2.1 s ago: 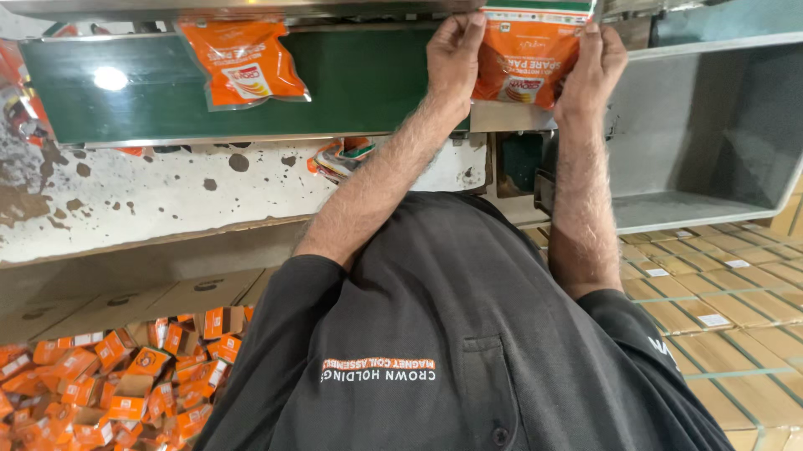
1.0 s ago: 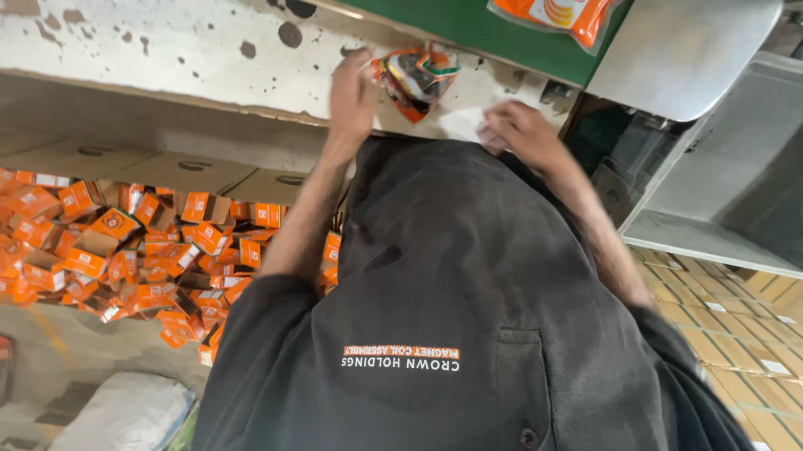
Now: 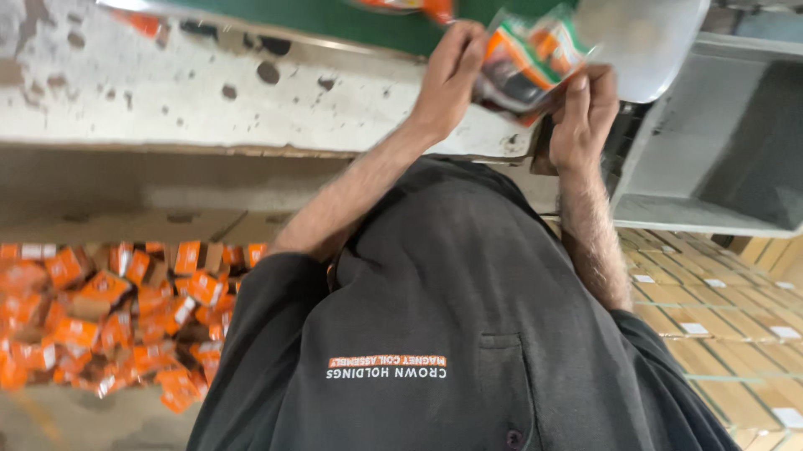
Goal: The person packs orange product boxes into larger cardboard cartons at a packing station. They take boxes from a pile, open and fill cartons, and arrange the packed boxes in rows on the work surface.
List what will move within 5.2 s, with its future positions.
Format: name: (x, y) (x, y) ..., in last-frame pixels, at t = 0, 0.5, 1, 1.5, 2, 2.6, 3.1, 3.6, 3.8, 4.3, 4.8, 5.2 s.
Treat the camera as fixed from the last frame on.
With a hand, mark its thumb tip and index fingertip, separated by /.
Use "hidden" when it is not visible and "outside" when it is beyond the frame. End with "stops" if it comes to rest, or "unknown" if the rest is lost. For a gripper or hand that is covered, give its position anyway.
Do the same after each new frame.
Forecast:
clear-backed orange parts pouch: (529, 65) (615, 45) (580, 25) (539, 16) outside outside stops
left hand: (478, 45)/(481, 49) outside outside outside outside (312, 252)/(319, 263) (250, 262)/(257, 263) (182, 233)/(186, 229) (126, 210)/(128, 204) outside outside (13, 7)/outside
right hand: (581, 78)/(569, 82) (703, 17)/(679, 38) outside outside outside (457, 134)/(452, 131) (323, 177)/(324, 170) (101, 74)/(103, 67) outside outside outside outside

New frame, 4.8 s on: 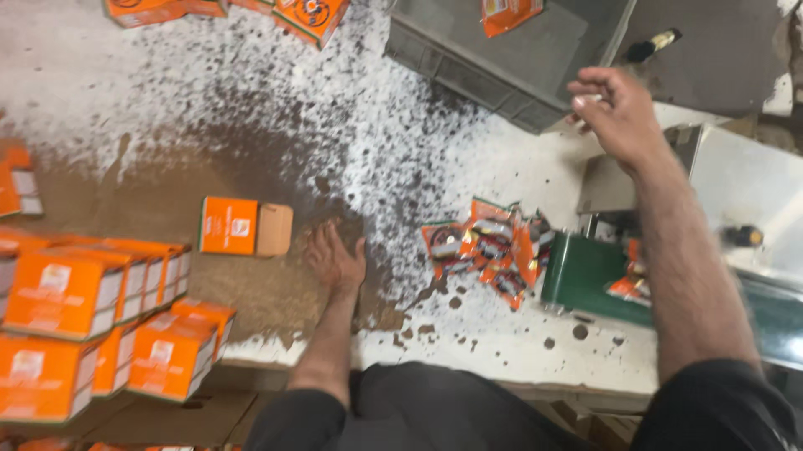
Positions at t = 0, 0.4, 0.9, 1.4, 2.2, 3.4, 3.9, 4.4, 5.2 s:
orange spare parts pouch: (511, 14) (511, 14) (524, 1) (492, 358) (568, 402) (729, 387) (782, 319) stops
left hand: (362, 239)/(327, 220) (358, 253)/(327, 236) (358, 245)/(326, 227) (359, 225)/(323, 207) (582, 442)/(601, 392) (768, 386)/(755, 372) outside outside (789, 289)/(783, 291)
right hand: (580, 101)/(585, 75) outside outside (506, 347)/(510, 350) (602, 435)/(607, 435) (794, 413)/(778, 406) outside outside outside

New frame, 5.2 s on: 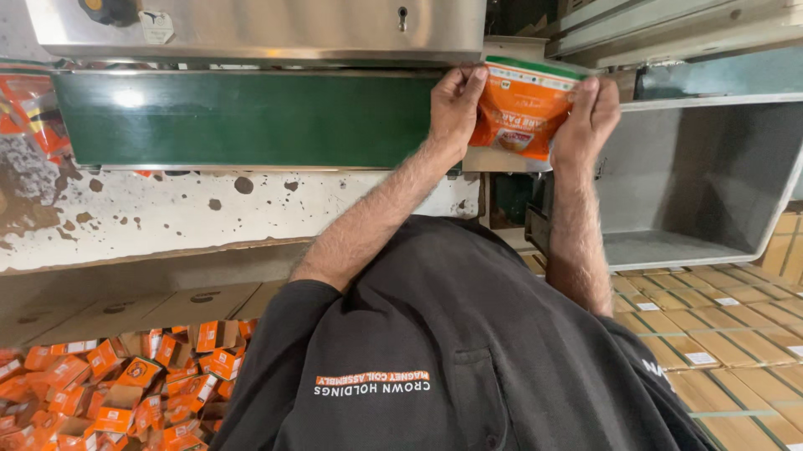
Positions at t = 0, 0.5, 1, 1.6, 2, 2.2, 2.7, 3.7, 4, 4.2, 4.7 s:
orange spare parts pouch: (523, 108) (491, 100) (460, 98) (404, 82) stops
left hand: (481, 71)/(486, 76) (442, 61)/(448, 75) (405, 60)/(412, 76) (298, 261)/(298, 256) (309, 363)/(312, 368) (283, 347)/(289, 351) (224, 315)/(224, 307) outside outside unknown
right hand: (592, 81)/(578, 95) (552, 56)/(542, 77) (517, 53)/(512, 69) (511, 82)/(513, 81) (324, 247)/(323, 243) (289, 276)/(289, 266) (223, 228)/(223, 220) (95, 160)/(108, 164) (125, 168)/(137, 176) (144, 177)/(153, 183) (155, 184)/(162, 196)

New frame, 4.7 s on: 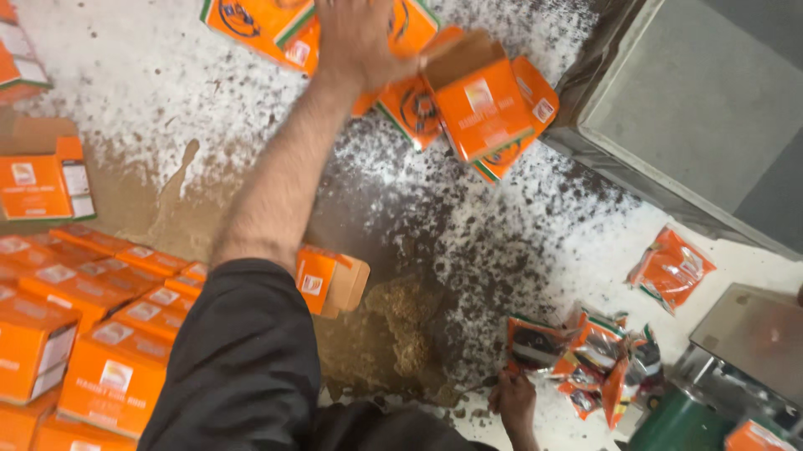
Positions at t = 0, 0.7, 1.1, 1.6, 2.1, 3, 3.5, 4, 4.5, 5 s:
clear-backed orange parts pouch: (631, 372) (631, 372) (631, 372) (601, 300) (628, 354) outside (457, 440) hidden hidden hidden
orange magnet coil box: (399, 28) (474, 393) (460, 439) outside outside (457, 419) (462, 430) (476, 399) (463, 392) (450, 414)
orange magnet coil box: (263, 28) (392, 371) stops
orange magnet coil box: (477, 100) (470, 309) stops
orange magnet coil box: (517, 125) (541, 271) stops
orange magnet coil box: (412, 106) hidden hidden hidden (427, 203) stops
left hand: (419, 62)/(387, 5) outside/(423, 359) outside/(440, 396) outside outside/(346, 450) (451, 411)/(443, 397) (442, 412)/(446, 409) (451, 401)/(445, 397) (443, 404)/(438, 391) (423, 409)/(423, 388)
right hand: (501, 368)/(496, 378) (535, 423)/(488, 398) (495, 426)/(492, 403) (602, 322)/(631, 314) (661, 372)/(662, 349) outside (472, 435)/(470, 432) (457, 428)/(451, 406) (485, 378)/(477, 354) (471, 425)/(454, 416)

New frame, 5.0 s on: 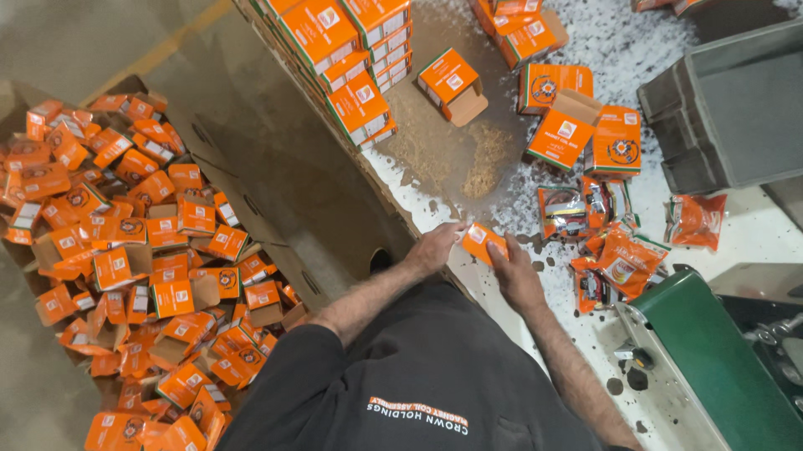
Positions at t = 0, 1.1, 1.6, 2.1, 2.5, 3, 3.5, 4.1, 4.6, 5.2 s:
clear-backed orange parts pouch: (562, 212) (562, 212) (562, 212) (562, 212) (562, 212) (562, 215) (553, 224) (470, 222) (476, 225) (479, 225)
orange magnet coil box: (484, 244) (481, 246) (436, 176) (368, 107) (354, 133) stops
orange magnet coil box: (452, 85) (452, 85) (452, 85) (452, 89) (436, 162) (441, 241) (483, 220) (476, 231) (486, 232) (486, 230)
left hand: (462, 236)/(471, 220) (464, 260)/(476, 249) (437, 237)/(429, 190) (371, 146)/(374, 118) (409, 206)/(416, 168) (428, 237)/(432, 208) (461, 236)/(472, 204) (458, 241)/(461, 210) stops
right hand: (490, 271)/(489, 242) (481, 262)/(494, 232) (452, 173)/(451, 165) (450, 116)/(484, 93) (464, 186)/(459, 176) (535, 230)/(587, 218) (544, 244)/(547, 227) (476, 240)/(481, 219) (472, 260)/(476, 227) (469, 266)/(470, 230)

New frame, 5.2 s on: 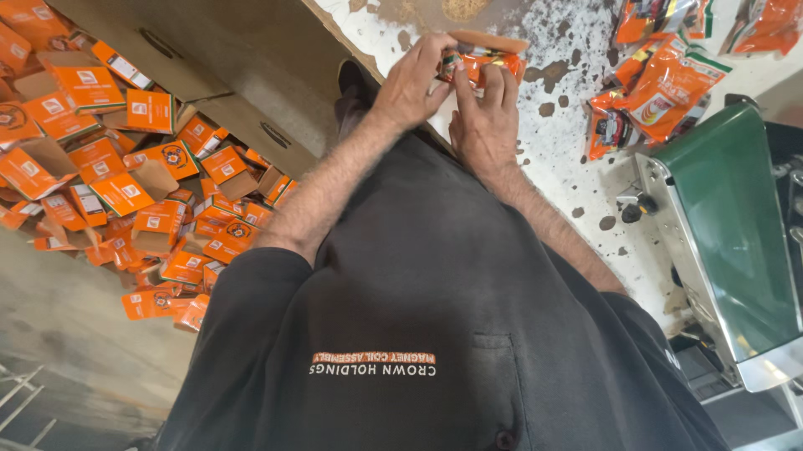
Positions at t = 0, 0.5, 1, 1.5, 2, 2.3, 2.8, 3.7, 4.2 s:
orange magnet coil box: (484, 65) (473, 71) (463, 72) (462, 68) (458, 69) (456, 50) outside outside outside
orange magnet coil box: hidden hidden hidden hidden hidden hidden hidden (510, 87) (430, 87)
left hand: (450, 81)/(450, 41) (438, 90)/(441, 46) (437, 83)/(441, 58) (450, 90)/(467, 36) (436, 86)/(443, 69) (433, 87)/(448, 56) outside (402, 70)/(402, 13) (415, 82)/(398, 15)
right hand: (461, 116)/(461, 67) (516, 95)/(510, 72) (477, 108)/(466, 67) (457, 93)/(477, 38) (454, 99)/(478, 41) (458, 70)/(473, 15) outside (483, 96)/(532, 66) (587, 70)/(653, 71)

